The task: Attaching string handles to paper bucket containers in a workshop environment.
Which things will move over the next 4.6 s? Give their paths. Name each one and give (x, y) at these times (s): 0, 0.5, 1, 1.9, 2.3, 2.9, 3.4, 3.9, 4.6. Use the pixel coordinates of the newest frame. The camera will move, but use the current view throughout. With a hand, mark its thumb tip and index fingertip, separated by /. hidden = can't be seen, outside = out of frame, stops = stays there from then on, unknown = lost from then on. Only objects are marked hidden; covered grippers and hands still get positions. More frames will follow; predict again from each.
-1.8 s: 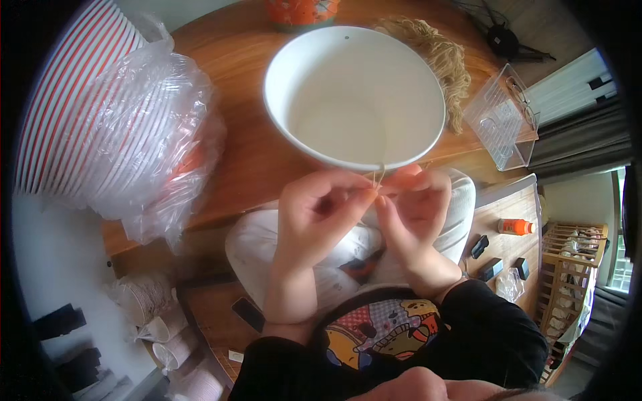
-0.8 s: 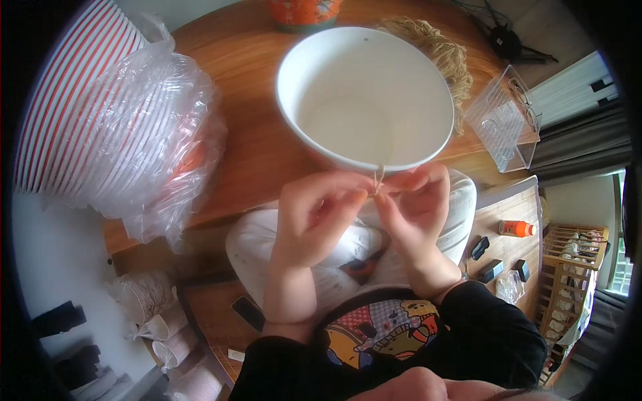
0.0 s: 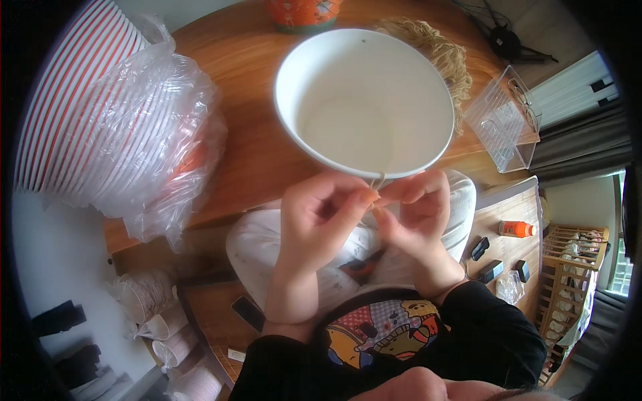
orange paper bucket with white interior: (363, 105) (363, 106) (363, 106) (378, 106) (385, 101) (384, 100) (388, 99) (414, 198) (393, 176)
piece of twine: (376, 186) (380, 189) (377, 187) (380, 215) (383, 214) (373, 205) (453, 198) (454, 203) (415, 186)
left hand: (369, 193)/(369, 192) (372, 210)/(374, 201) (373, 201)/(376, 193) (368, 178)/(373, 170) (372, 172)/(369, 166) (380, 169)/(368, 135) (370, 166)/(372, 157) (344, 250)/(334, 247) (190, 197)/(206, 166)
right hand: (374, 216)/(410, 201) (369, 224)/(400, 215) (371, 223)/(402, 218) (380, 244)/(367, 245) (385, 238)/(409, 252) (366, 247)/(375, 224) (509, 234)/(496, 227) (549, 120)/(520, 125) (551, 171)/(522, 171)

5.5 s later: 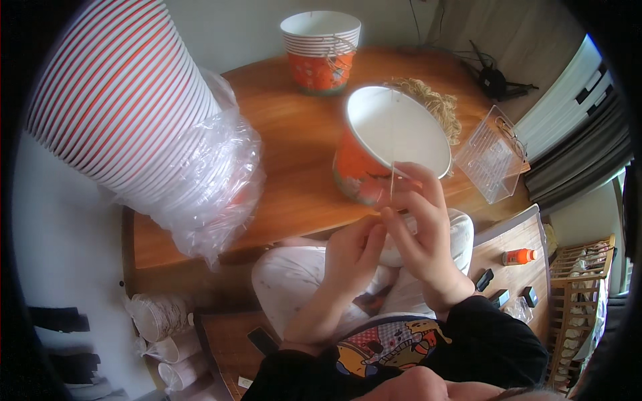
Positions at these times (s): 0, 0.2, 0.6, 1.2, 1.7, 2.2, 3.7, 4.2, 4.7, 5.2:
orange paper bucket with white interior: (391, 143) (382, 142) (378, 147) stops
piece of twine: (392, 175) (374, 173) (378, 163) (407, 164) (412, 158) (405, 157) (423, 160) (430, 161) (417, 158) (418, 159)
left hand: (381, 226)/(386, 225) (351, 214)/(378, 213) (356, 221)/(384, 210) (420, 220)/(441, 205) (404, 218)/(425, 228) (414, 229)/(412, 245) (411, 238)/(403, 249) (383, 215)/(377, 234) (386, 208)/(382, 227) (390, 206)/(389, 220)
right hand: (388, 212)/(387, 208) (379, 218)/(376, 212) (394, 214)/(386, 212) (442, 198)/(433, 194) (450, 198)/(444, 208) (448, 198)/(465, 180) (424, 241)/(444, 187) (450, 231)/(460, 205) (409, 241)/(420, 180) (389, 231)/(389, 177)

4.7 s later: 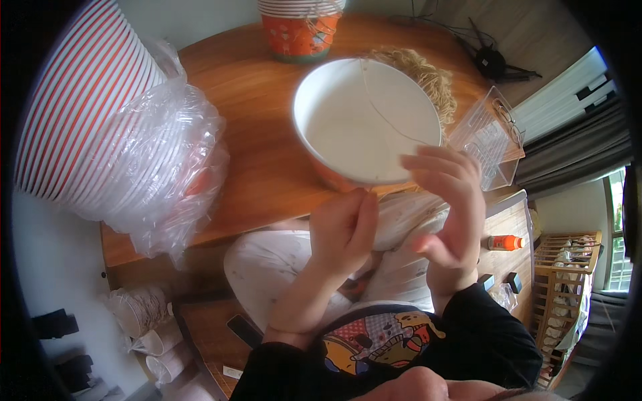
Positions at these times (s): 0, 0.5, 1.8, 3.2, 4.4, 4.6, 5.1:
piece of twine: (409, 138) (409, 139) (423, 147) (415, 155) (402, 145) (398, 145) (393, 150)
left hand: (370, 196)/(365, 217) (375, 194)/(374, 210) (358, 195)/(358, 186) (369, 212)/(366, 189) (355, 198)/(355, 189) (355, 201)/(355, 192) (347, 201)/(347, 194)
right hand: (399, 248)/(417, 170) (374, 233)/(376, 164) (377, 210)/(384, 192) (383, 212)/(397, 205) (376, 199)/(385, 188) (374, 202)/(382, 189) (373, 203)/(382, 184)

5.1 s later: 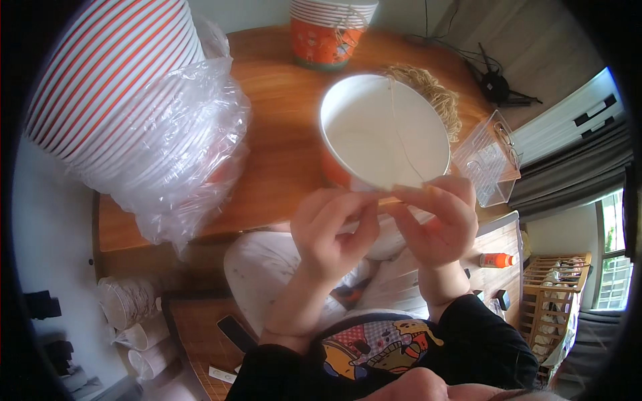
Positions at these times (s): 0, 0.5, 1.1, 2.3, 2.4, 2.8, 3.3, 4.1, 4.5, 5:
left hand: (364, 204)/(367, 197) (368, 203)/(367, 198) (371, 210)/(372, 201) (369, 211)/(368, 205) (370, 210)/(368, 206) (370, 212)/(371, 206) (373, 209)/(373, 206) (374, 211)/(375, 200) (380, 205)/(377, 195) (382, 210)/(382, 197)
right hand: (388, 207)/(402, 188) (385, 204)/(414, 181) (391, 206)/(418, 190) (393, 201)/(419, 204) (394, 201)/(423, 206) (397, 202)/(423, 206) (393, 209)/(410, 206) (387, 210)/(423, 203) (387, 209)/(407, 201) (392, 217)/(416, 211)

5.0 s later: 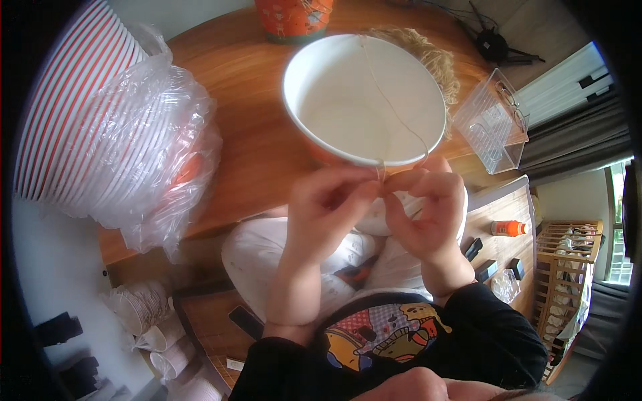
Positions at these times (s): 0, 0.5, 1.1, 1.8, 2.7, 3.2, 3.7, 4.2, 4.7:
left hand: (373, 187)/(372, 173) (375, 197)/(377, 178) (379, 201)/(378, 186) (379, 188)/(383, 173) (373, 182)/(375, 176) (377, 179)/(378, 173) (384, 180)/(386, 172) (387, 182)/(386, 180) (382, 180)/(388, 178)
right hand: (386, 195)/(411, 186) (389, 196)/(418, 185) (393, 198)/(424, 188) (391, 196)/(426, 189) (407, 198)/(413, 187) (406, 206)/(414, 183) (426, 200)/(414, 182) (426, 208)/(412, 194) (420, 201)/(420, 184)

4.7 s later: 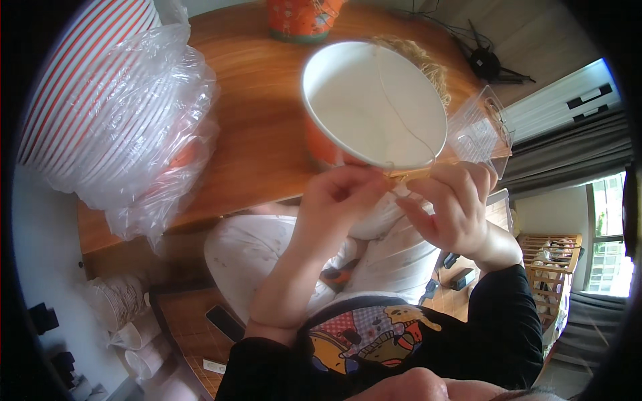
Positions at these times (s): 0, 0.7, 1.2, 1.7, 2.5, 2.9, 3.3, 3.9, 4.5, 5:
orange paper bucket with white interior: (372, 109) (373, 112) (370, 112) (370, 112) (368, 110) (363, 109) (360, 109) (359, 110) (365, 101) (365, 103)
piece of twine: (413, 134) (418, 138) (416, 138) (413, 143) (414, 148) (413, 147) (411, 146) (406, 137) (441, 138) (428, 90)
left hand: (376, 180)/(382, 179) (398, 207)/(399, 195) (391, 207)/(390, 195) (386, 194)/(394, 188) (375, 174)/(369, 193) (374, 173)/(365, 196) (364, 173)/(362, 195) (365, 185)/(371, 177) (362, 185)/(367, 183) (330, 180)/(327, 178)
right hand: (410, 203)/(413, 186) (412, 208)/(413, 195) (414, 212)/(409, 196) (421, 211)/(411, 206) (429, 212)/(418, 215) (428, 210)/(418, 214) (420, 211)/(409, 211) (410, 204)/(399, 200) (455, 130)/(462, 122) (423, 4)/(409, 18)

